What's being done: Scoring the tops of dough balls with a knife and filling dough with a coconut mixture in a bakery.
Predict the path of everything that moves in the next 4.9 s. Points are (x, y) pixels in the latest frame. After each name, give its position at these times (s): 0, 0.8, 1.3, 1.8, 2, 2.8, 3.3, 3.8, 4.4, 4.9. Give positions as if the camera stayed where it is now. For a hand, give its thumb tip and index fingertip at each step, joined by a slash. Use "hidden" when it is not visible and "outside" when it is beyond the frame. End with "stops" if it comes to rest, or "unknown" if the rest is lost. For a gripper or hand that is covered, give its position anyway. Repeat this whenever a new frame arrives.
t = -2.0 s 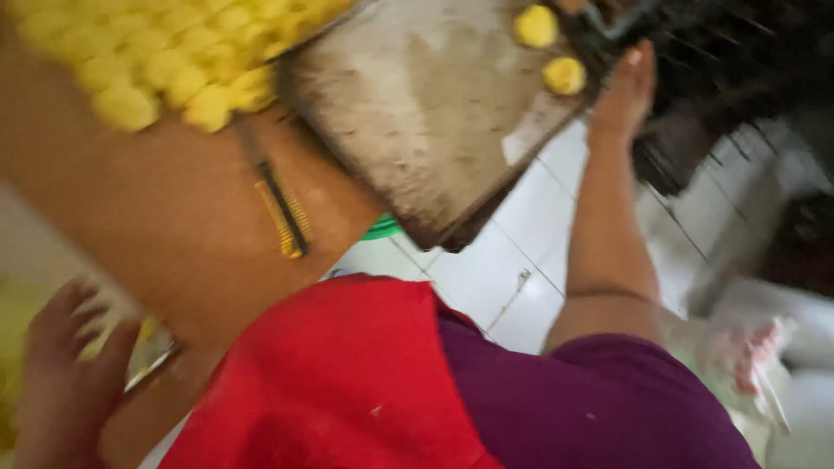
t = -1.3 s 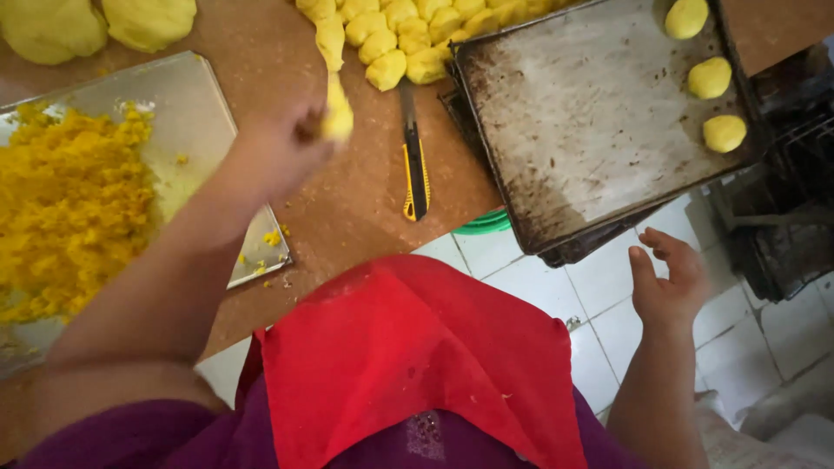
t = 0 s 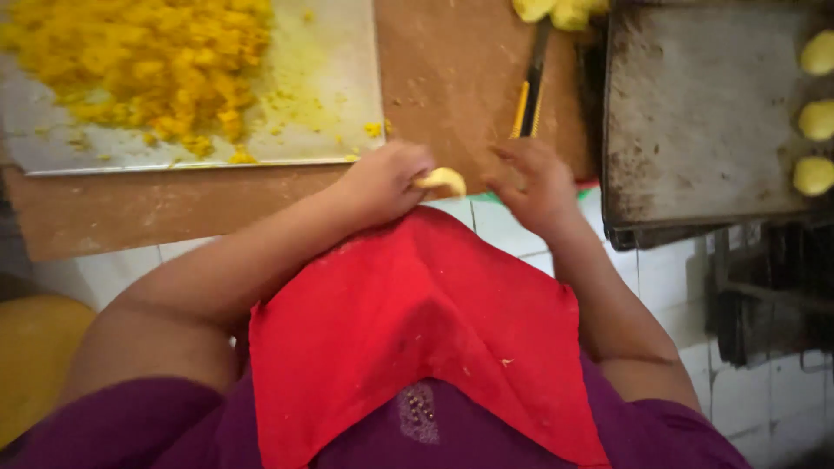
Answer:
yellow dough piece: (442, 180) (146, 248) (173, 148) (252, 69) (256, 67) (218, 103) (236, 94) (340, 79) (450, 146) (449, 152)
left hand: (430, 184)/(425, 171) (152, 255)/(158, 243) (164, 150)/(145, 137) (236, 60)/(240, 47) (239, 52)/(245, 36) (200, 106)/(197, 79) (218, 97)/(222, 62) (331, 80)/(329, 47) (444, 166)/(453, 121) (451, 156)/(463, 138)
right hand: (481, 176)/(491, 145) outside (308, 39)/(289, 26) (264, 68)/(235, 29) (264, 62)/(241, 55) (298, 57)/(298, 53) (246, 72)/(226, 59) (344, 96)/(348, 58) (457, 157)/(465, 147) (447, 152)/(458, 142)

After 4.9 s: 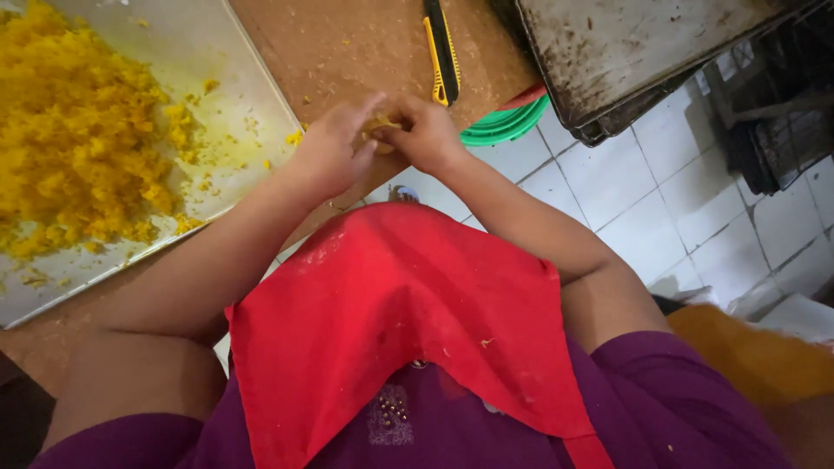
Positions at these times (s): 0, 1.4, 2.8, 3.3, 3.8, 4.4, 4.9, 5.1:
yellow dough piece: (380, 132) (374, 138) outside stops
yellow dough piece: outside outside outside outside (366, 110) (363, 121) (363, 142) (262, 208)
left hand: (378, 139)/(383, 115) (375, 140)/(354, 118) outside outside (377, 125)/(370, 97) (403, 58)/(394, 19) (353, 154)/(346, 146) (261, 222)/(244, 183)
right hand: (377, 134)/(383, 118) (413, 137)/(413, 119) outside (654, 7)/outside (600, 97)/(616, 77) (555, 155)/(567, 132) (418, 145)/(414, 115) (293, 151)/(280, 117)

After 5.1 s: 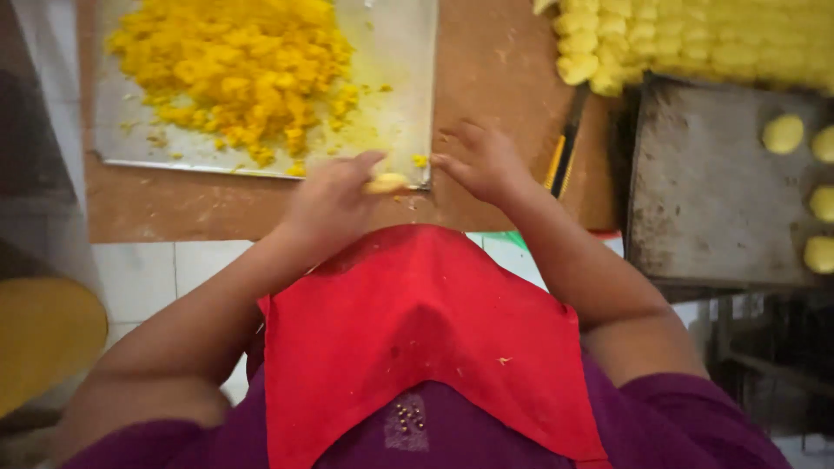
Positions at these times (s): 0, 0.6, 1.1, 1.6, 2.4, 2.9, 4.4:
yellow dough piece: (386, 184) (209, 223) (242, 195) (179, 188) (208, 165) (305, 90) (461, 160)
left hand: (376, 193)/(384, 158) (200, 222)/(204, 215) (237, 195)/(239, 182) (176, 183)/(172, 168) (194, 155)/(193, 137) (286, 79)/(289, 68) (448, 170)/(466, 126)
right hand: (434, 158)/(439, 129) (307, 116)/(297, 75) (288, 93)/(287, 90) (291, 119)/(277, 119) (335, 105)/(323, 97) (319, 84)/(311, 61) (462, 162)/(467, 150)

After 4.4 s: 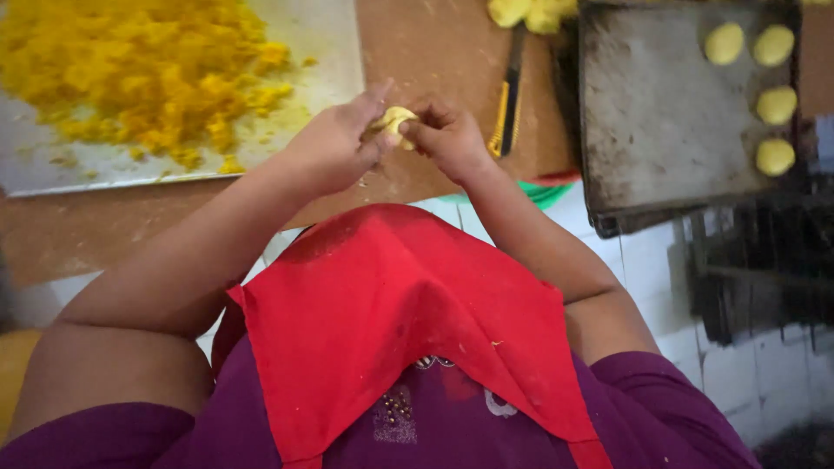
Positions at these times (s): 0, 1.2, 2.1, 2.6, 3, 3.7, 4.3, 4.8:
yellow dough piece: (397, 126) (441, 155) (500, 155) (718, 98) (723, 108) stops
yellow dough piece: outside outside outside outside outside (440, 142) (436, 139) (260, 209)
left hand: (383, 139)/(393, 89) (442, 159)/(449, 137) (490, 166)/(512, 99) (413, 101)/(406, 79) outside (431, 138)/(430, 134) (424, 140)/(421, 127) (258, 221)/(241, 184)
right hand: (400, 129)/(403, 115) (439, 153)/(444, 146) (507, 154)/(506, 136) (697, 92)/(748, 71) (725, 121)/(771, 97) (667, 149)/(688, 133) (576, 170)/(593, 149) (304, 99)/(308, 53)

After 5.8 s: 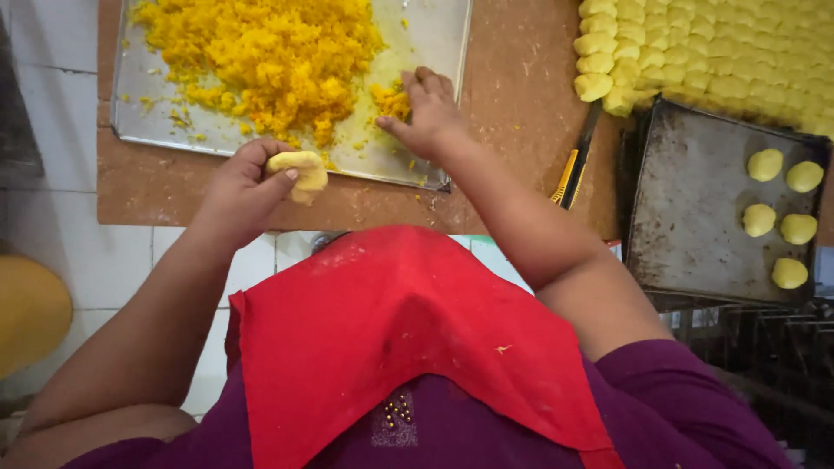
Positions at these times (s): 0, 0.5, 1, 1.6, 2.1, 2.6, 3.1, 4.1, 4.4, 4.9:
yellow dough piece: (298, 171) (327, 136) (384, 112) (439, 137) (484, 169) (477, 159) (465, 169) (751, 263) stops
yellow dough piece: outside outside outside outside outside outside outside outside outside (488, 169)
left hand: (293, 172)/(295, 158) (319, 132)/(315, 110) (378, 100)/(382, 87) (440, 149)/(448, 103) (495, 167)/(496, 166) (499, 163)/(536, 132) (492, 178)/(489, 152) (546, 75)/(546, 47) outside (506, 159)/(503, 146)
right hand: (378, 118)/(402, 70) (394, 115)/(379, 98) (413, 141)/(417, 74) (466, 143)/(468, 138) (503, 177)/(521, 162) (502, 171)/(513, 174) (537, 168)/(550, 151) (761, 264)/(808, 257) (769, 270)/(801, 263) (726, 259)/(746, 253)

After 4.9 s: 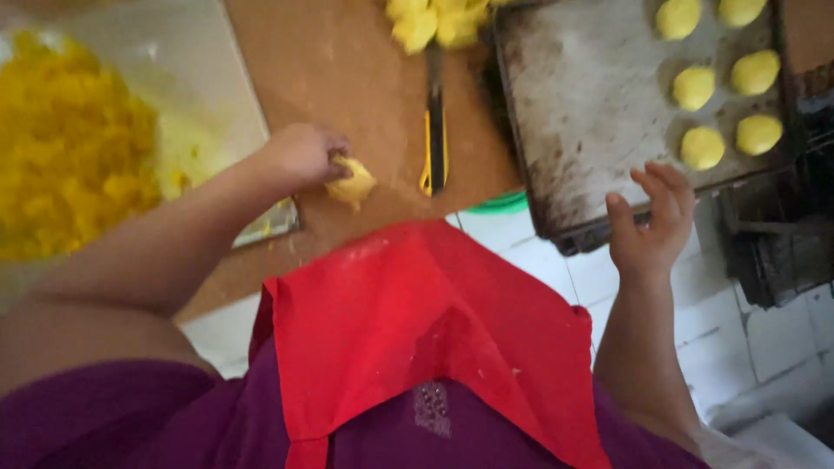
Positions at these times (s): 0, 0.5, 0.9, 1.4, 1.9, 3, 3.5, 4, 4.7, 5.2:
yellow dough piece: (351, 181) (352, 189) (354, 229) (373, 205) (166, 289) (104, 228) (183, 187) (299, 192) (361, 204) (355, 192)
left hand: (353, 169)/(348, 154) (341, 184)/(344, 175) (361, 201)/(357, 188) (367, 210)/(353, 203) (165, 313)/(152, 284) (78, 230)/(84, 212) (163, 188)/(160, 163) (286, 198)/(295, 179) (339, 214)/(362, 195) (335, 206)/(354, 172)
right hand: (616, 193)/(638, 177) (562, 235)/(581, 217) (539, 236)/(557, 219) (472, 221)/(485, 194) (200, 167)/(182, 123) (151, 164)/(135, 141) (224, 207)/(183, 138) (304, 192)/(312, 156) (367, 195)/(364, 182) (352, 198)/(367, 187)

